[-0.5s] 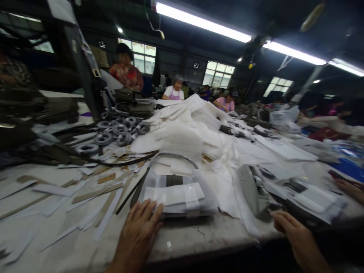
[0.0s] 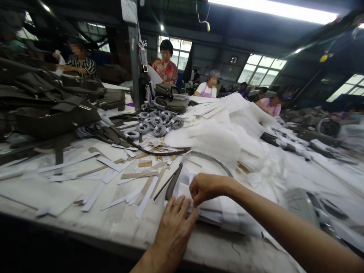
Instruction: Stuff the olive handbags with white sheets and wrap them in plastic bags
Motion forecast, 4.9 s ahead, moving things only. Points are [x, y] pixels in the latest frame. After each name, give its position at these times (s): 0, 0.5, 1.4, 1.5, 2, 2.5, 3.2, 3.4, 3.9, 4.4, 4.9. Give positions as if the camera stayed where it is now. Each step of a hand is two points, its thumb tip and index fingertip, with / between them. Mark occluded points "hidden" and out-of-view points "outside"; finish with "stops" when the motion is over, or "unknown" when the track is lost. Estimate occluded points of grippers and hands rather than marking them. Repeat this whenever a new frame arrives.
brown and white hang tag with string: hidden hidden hidden hidden hidden [171, 158] [188, 191] [188, 196] [191, 199] [212, 199] [219, 195]
right hand: [197, 204]/[196, 205] [191, 196]/[193, 184] [190, 210]/[187, 192] [188, 212]/[184, 194] [187, 212]/[186, 191] [187, 212]/[185, 193] [197, 183]/[194, 170] [199, 181]/[194, 185] [214, 176]/[210, 183] [217, 180]/[216, 182] [230, 181]/[225, 177]

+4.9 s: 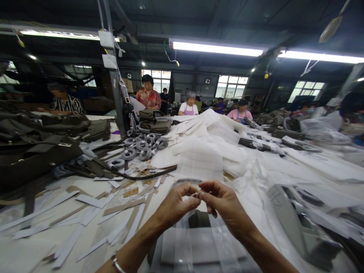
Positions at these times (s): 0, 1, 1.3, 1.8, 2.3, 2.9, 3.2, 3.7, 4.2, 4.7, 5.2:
brown and white hang tag with string: [195, 208] [204, 227] [194, 213] [187, 203] [182, 203] [179, 194] [181, 192] [162, 193] stops
left hand: [200, 199]/[200, 198] [200, 215]/[203, 211] [191, 226]/[195, 219] [163, 198]/[168, 197] [167, 194]/[168, 195] [166, 191]/[165, 196] [167, 186]/[165, 194] [165, 182]/[167, 188] [166, 193]/[172, 190] [166, 190]/[163, 195] [160, 192]/[160, 194]
right hand: [200, 192]/[200, 189] [203, 181]/[195, 187] [203, 173]/[202, 180] [181, 200]/[182, 201] [170, 199]/[168, 199] [183, 197]/[180, 197] [184, 194]/[185, 195] [162, 187]/[169, 191] [164, 187]/[169, 188] [168, 190]/[170, 188] [171, 193]/[170, 192]

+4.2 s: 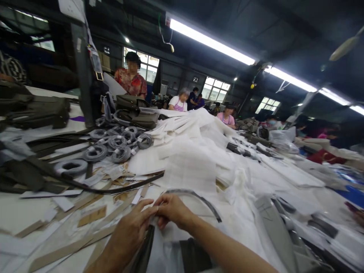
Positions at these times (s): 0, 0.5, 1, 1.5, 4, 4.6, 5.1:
brown and white hang tag with string: [147, 219] [150, 218] [146, 216] [135, 211] [137, 244] stops
left hand: [149, 218]/[158, 211] [150, 213]/[144, 219] [139, 215]/[139, 218] [123, 209]/[122, 211] [87, 206]/[91, 207] [112, 193]/[115, 193] [124, 159]/[121, 155]
right hand: [147, 210]/[153, 208] [154, 215]/[156, 210] [156, 215]/[154, 213] [158, 215]/[150, 208] [170, 247]/[149, 250] [167, 232]/[150, 232] [176, 225]/[170, 222]

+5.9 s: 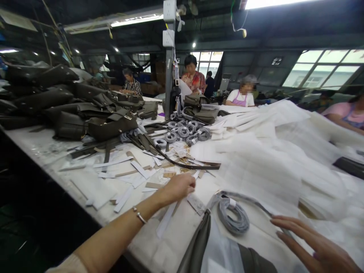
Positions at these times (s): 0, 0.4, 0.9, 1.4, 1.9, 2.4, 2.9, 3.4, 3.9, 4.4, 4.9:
narrow brown and white paper strip: hidden hidden [182, 177] [182, 177] [190, 196] [201, 204] [201, 205] [206, 193] [202, 203] [199, 211] [201, 211]
left hand: [193, 191]/[193, 191] [174, 188]/[174, 191] [169, 182]/[170, 185] [163, 186]/[169, 185] [198, 187]/[195, 184] [207, 193]/[202, 190] [211, 198]/[208, 192] [206, 199]/[209, 195] [206, 201]/[208, 195] [209, 203]/[208, 200] [208, 202]/[206, 196]
right hand: [279, 239]/[273, 224] [263, 236]/[257, 225] [234, 223]/[225, 217] [213, 222]/[203, 217] [196, 185]/[196, 176] [202, 187]/[198, 185] [208, 186]/[207, 179] [211, 185]/[208, 183] [211, 191]/[207, 187] [211, 200]/[206, 191] [207, 197]/[205, 189]

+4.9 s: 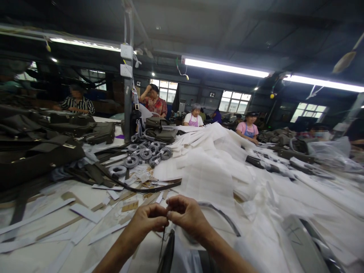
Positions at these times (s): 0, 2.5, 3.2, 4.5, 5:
narrow brown and white paper strip: [164, 234] [187, 233] [196, 246] [189, 227] [187, 226]
left hand: [169, 220]/[168, 216] [191, 223]/[185, 235] [201, 236]/[201, 250] [190, 232]/[189, 235] [188, 238]/[189, 236]
right hand: [169, 216]/[166, 208] outside [195, 230]/[193, 227] [189, 212]/[188, 214] [194, 210]/[187, 214]

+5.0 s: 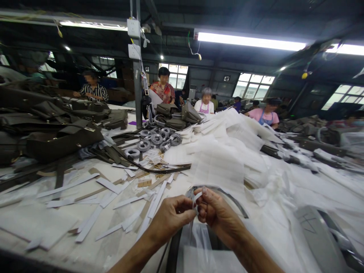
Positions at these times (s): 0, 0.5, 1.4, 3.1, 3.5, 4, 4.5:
narrow brown and white paper strip: [196, 203] [196, 211] [192, 212] hidden hidden outside hidden
left hand: [197, 213]/[198, 212] [200, 207]/[202, 208] [181, 185]/[183, 189] unknown
right hand: [204, 190]/[197, 193] [197, 202]/[194, 199] [212, 237]/[216, 234] unknown

